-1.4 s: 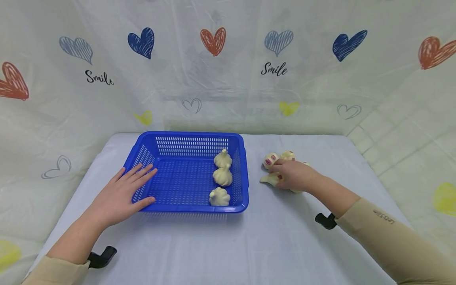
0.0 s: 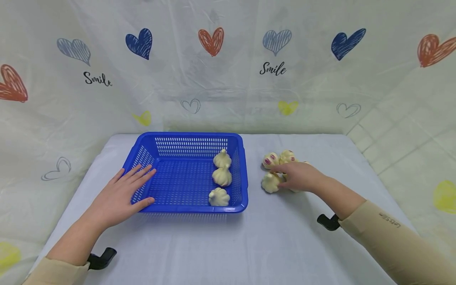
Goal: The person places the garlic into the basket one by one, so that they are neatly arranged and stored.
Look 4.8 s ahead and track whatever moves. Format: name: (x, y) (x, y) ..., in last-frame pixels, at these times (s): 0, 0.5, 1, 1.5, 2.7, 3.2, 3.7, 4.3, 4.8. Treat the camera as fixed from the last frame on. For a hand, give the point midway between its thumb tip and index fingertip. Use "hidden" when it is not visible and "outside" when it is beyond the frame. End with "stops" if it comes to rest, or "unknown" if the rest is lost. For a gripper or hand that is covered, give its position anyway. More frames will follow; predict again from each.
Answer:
white garlic bulb: (271, 183) (271, 183) (270, 184) (271, 184) (263, 158) (235, 145) (204, 147) (200, 156) (203, 160)
right hand: (281, 181) (282, 178) (277, 180) (277, 180) (269, 150) (240, 136) (208, 139) (202, 147) (206, 151)

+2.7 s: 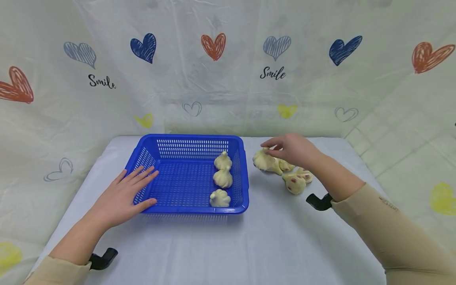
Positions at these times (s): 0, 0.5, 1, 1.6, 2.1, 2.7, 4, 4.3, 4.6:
white garlic bulb: (264, 160) (236, 147) (206, 149) (202, 157) (204, 161) stops
right hand: (270, 152) (241, 138) (210, 141) (203, 149) (207, 153) (207, 153) (210, 150) (219, 148) (240, 152)

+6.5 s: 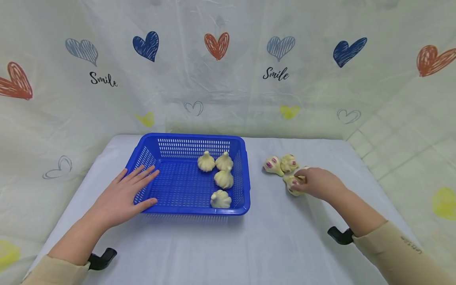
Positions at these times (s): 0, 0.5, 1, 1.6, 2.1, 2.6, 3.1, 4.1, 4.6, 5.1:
white garlic bulb: (295, 186) (292, 187) (291, 189) (283, 189) (277, 188) (276, 188) (276, 190) (276, 189) (277, 190) (277, 181)
right hand: (299, 185) (298, 187) (296, 188) (288, 187) (283, 187) (287, 187) (289, 186) (279, 184) (283, 184) (287, 175)

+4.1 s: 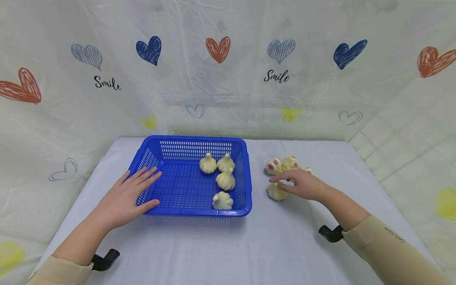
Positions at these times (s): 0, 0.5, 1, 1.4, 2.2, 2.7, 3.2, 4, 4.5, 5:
white garlic bulb: (277, 191) (279, 192) (278, 182) (270, 169) (225, 161) (208, 166) (207, 174) (206, 182) stops
right hand: (281, 186) (284, 186) (288, 177) (280, 163) (231, 152) (213, 158) (211, 168) (211, 176) stops

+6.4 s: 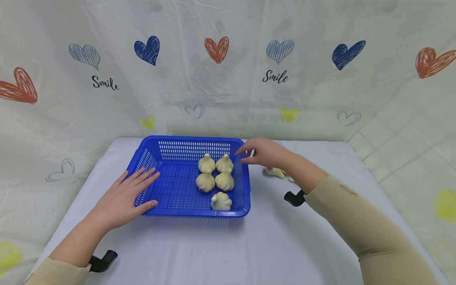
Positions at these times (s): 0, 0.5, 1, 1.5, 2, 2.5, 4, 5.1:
white garlic bulb: hidden (304, 180) (304, 180) (304, 180) (304, 176) (305, 180) (281, 187) (282, 189)
right hand: (244, 160) (275, 167) (300, 172) (307, 173) (307, 178) (308, 181) (288, 186) (291, 183)

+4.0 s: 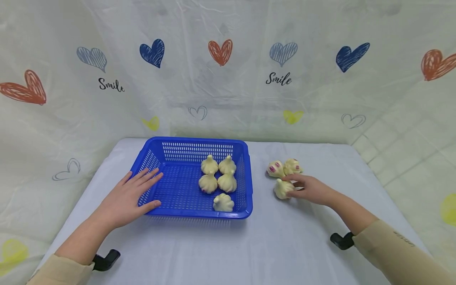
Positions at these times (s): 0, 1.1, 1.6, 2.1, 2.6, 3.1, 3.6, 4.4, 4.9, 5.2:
white garlic bulb: (284, 189) (285, 191) (287, 192) (288, 192) (289, 192) (288, 187) (281, 176) (247, 164) (221, 173) (211, 183)
right hand: (291, 188) (293, 185) (296, 186) (300, 188) (305, 187) (303, 182) (295, 170) (259, 157) (228, 166) (218, 177)

